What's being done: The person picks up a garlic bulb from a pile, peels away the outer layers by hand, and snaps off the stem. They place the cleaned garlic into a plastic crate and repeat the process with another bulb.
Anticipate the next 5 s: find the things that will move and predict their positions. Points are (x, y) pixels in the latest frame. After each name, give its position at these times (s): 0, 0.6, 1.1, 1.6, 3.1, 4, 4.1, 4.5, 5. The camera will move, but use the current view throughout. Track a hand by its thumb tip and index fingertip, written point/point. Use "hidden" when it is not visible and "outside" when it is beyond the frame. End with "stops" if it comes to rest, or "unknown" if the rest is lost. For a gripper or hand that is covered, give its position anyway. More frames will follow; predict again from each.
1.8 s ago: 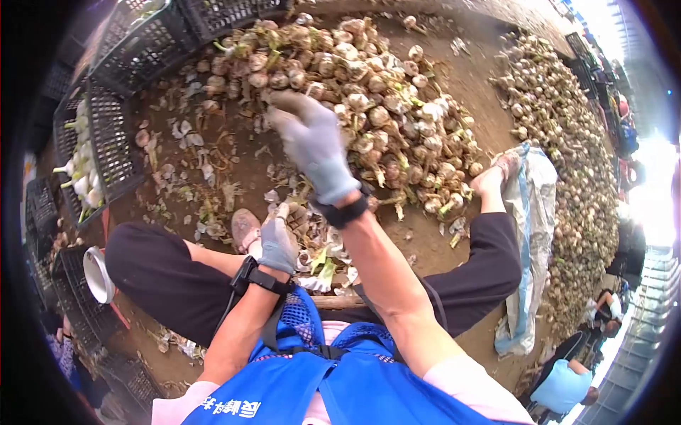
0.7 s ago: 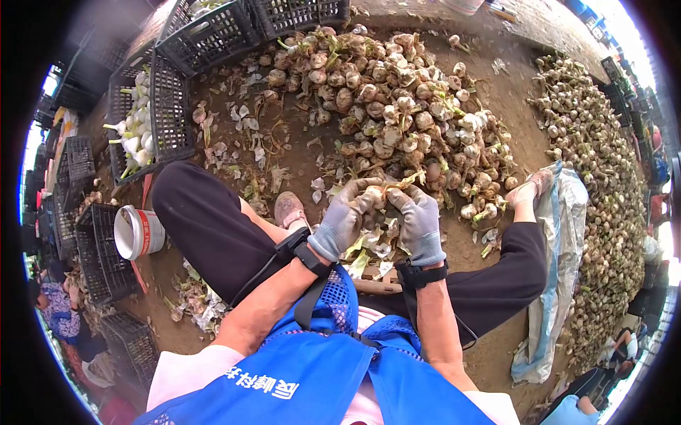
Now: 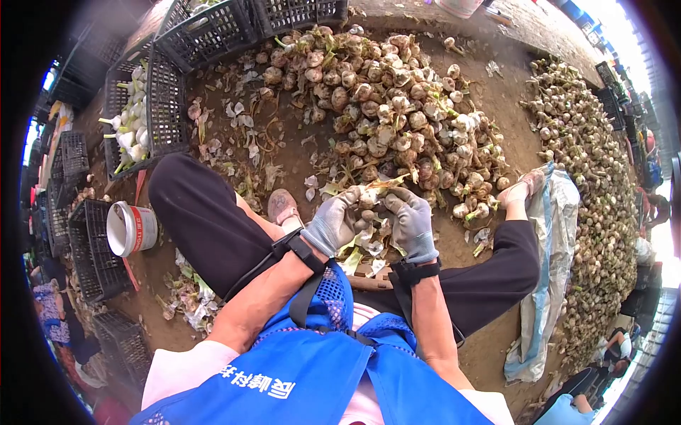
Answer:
left hand: (354, 189)/(364, 188) (346, 179)/(359, 189) (350, 183)/(363, 191) (348, 182)/(361, 189) (375, 193)/(377, 181) (358, 180)/(374, 190) (353, 175)/(363, 176) (355, 179)/(370, 183) (352, 177)/(359, 177)

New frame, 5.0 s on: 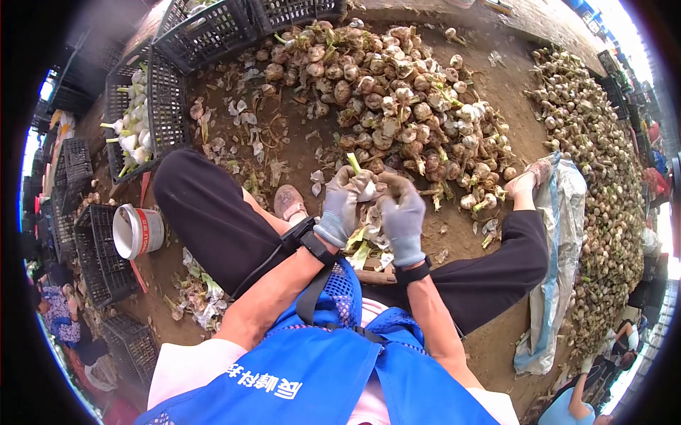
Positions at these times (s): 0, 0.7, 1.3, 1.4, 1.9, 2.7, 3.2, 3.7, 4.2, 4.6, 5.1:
garlic bulb with slender green stem: (365, 188) (369, 196) (364, 190) (362, 191) (363, 189) (366, 196) (363, 197) (370, 204) (380, 204) (385, 191) (380, 191)
left hand: (357, 170)/(365, 170) (372, 188)/(377, 183) (357, 174)/(362, 172) (356, 175)/(363, 173) (357, 172)/(361, 172) (377, 189)/(384, 184) (375, 178)/(380, 176) (380, 200)/(388, 193) (387, 212)/(376, 192) (386, 199)/(387, 184) (375, 194)/(383, 185)
right hand: (387, 197)/(386, 180) (383, 197)/(385, 194) (378, 189)/(377, 189) (375, 189)/(374, 189) (385, 194)/(379, 191) (391, 188)/(376, 182) (411, 193)/(389, 185) (396, 197)/(378, 187) (383, 202)/(381, 195) (409, 190)/(401, 183) (402, 195)/(396, 186)

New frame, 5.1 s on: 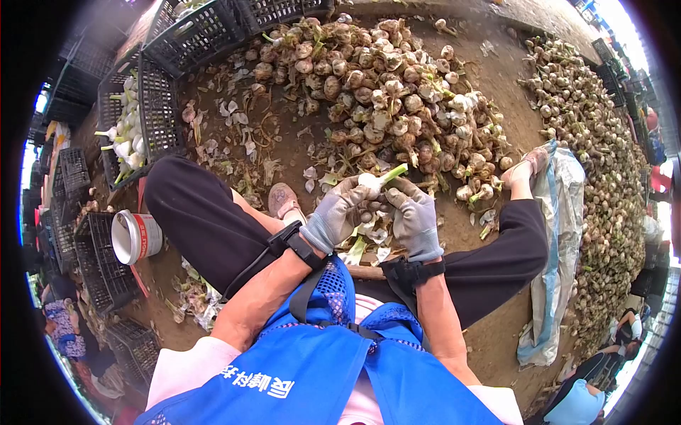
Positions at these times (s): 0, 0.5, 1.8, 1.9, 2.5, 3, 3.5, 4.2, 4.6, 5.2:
garlic bulb with slender green stem: (370, 185) (371, 186) (364, 185) (367, 187) (361, 196) (373, 198) (355, 183) (355, 188) (361, 191) (360, 189)
left hand: (365, 188)/(373, 179) (366, 185)/(372, 171) (352, 173)/(365, 179) (356, 175)/(367, 176) (342, 174)/(364, 186) (363, 181)/(377, 178) (342, 167)/(365, 166) (347, 169)/(358, 168) (358, 184)/(369, 175) (358, 173)/(367, 171)
right hand: (392, 188)/(386, 179) (390, 183)/(386, 173) (386, 193)/(387, 169) (383, 194)/(384, 169) (384, 205)/(381, 177) (397, 209)/(384, 177) (435, 198)/(433, 176) (371, 185)/(372, 176) (368, 195)/(367, 188) (379, 193)/(373, 186)

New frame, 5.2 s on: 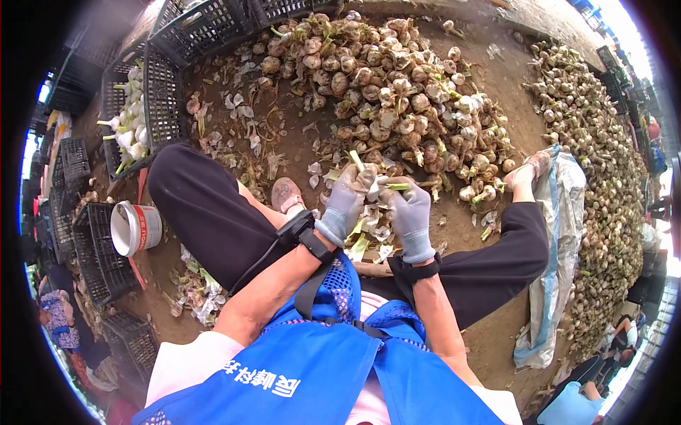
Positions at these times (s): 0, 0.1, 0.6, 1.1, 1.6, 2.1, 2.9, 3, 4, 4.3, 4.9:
garlic bulb with slender green stem: (368, 185) (364, 183) (366, 182) (356, 179) (355, 177) (300, 58) hidden hidden hidden hidden hidden
garlic bulb with thick green stem: (487, 192) (487, 192) (487, 192) (487, 192) (487, 192) (487, 192) (485, 177) (428, 167) (377, 176) (376, 176) (363, 178)
left hand: (366, 170)/(375, 168) (361, 170)/(369, 170) (361, 164)/(368, 166) (352, 163)/(365, 163) (340, 161)/(353, 163) (324, 168)/(332, 169) (368, 172)/(375, 177) (383, 166)/(388, 163) (375, 172)/(378, 158) (372, 170)/(377, 159) (344, 160)/(362, 169)
right hand: (387, 190)/(382, 182) (397, 187)/(392, 180) (386, 187)/(389, 172) (384, 189)/(388, 175) (386, 197)/(389, 181) (313, 97)/(311, 79) (489, 187)/(486, 188) (454, 185)/(449, 177) (403, 170)/(397, 164) (400, 177)/(395, 167) (389, 187)/(385, 174)

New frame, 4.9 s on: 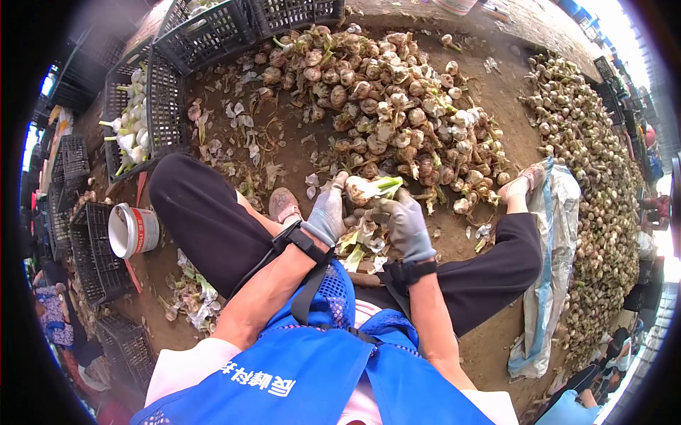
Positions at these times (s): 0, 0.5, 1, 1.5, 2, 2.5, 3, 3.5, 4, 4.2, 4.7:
garlic bulb with thick green stem: (359, 190) (372, 192) (372, 196) (360, 192) (361, 188) (366, 197) (361, 189) (351, 185) (351, 191) (334, 168) (125, 56)
left hand: (341, 173)/(358, 182) (378, 194)/(372, 171) (367, 178)/(374, 174) (362, 177)/(362, 175) (352, 170)/(367, 169) (363, 178)/(371, 182) (355, 169)/(366, 169) (341, 167)/(354, 176) (348, 189)/(352, 188) (315, 185)/(319, 185) (322, 189)/(331, 189)
right hand: (384, 200)/(380, 187) (389, 203)/(382, 201) (395, 207)/(389, 199) (390, 207)/(381, 197) (378, 211)/(385, 186) (375, 203)/(370, 203) (365, 208)/(365, 204) (373, 204)/(376, 186) (353, 196)/(356, 181) (344, 166)/(341, 163) (262, 89)/(255, 88)

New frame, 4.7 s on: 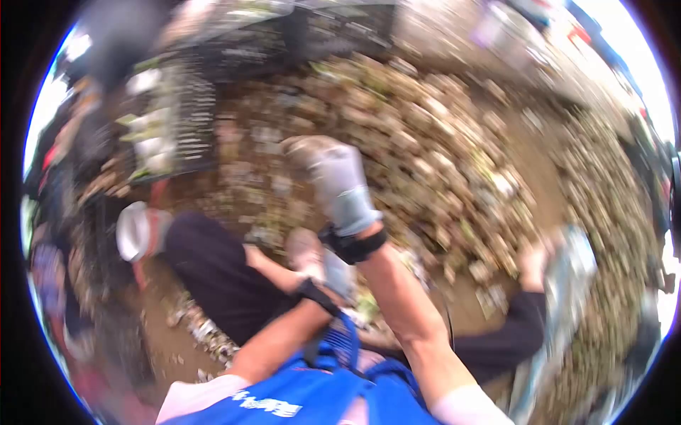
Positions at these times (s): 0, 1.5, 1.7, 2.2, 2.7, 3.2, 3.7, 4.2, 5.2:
garlic bulb with short pale stem: hidden (408, 264) (405, 271) (405, 278) (404, 280) (395, 269) (400, 280) (398, 282) (392, 274)
left hand: (350, 247)/(359, 247) (416, 269)/(417, 246) (405, 266)/(413, 252) (404, 265)/(410, 260) (398, 259)/(409, 280) (387, 249)/(403, 266) (393, 259)/(400, 274) (396, 261)/(404, 261) (395, 256)/(401, 258)
right hand: (306, 152)/(297, 147) (424, 262)/(420, 257) (423, 271)/(418, 265) (419, 280)/(417, 275) (414, 287)/(412, 276) (421, 287)/(418, 277) (415, 288)/(413, 279) (426, 287)/(418, 277) (413, 276)/(409, 267)

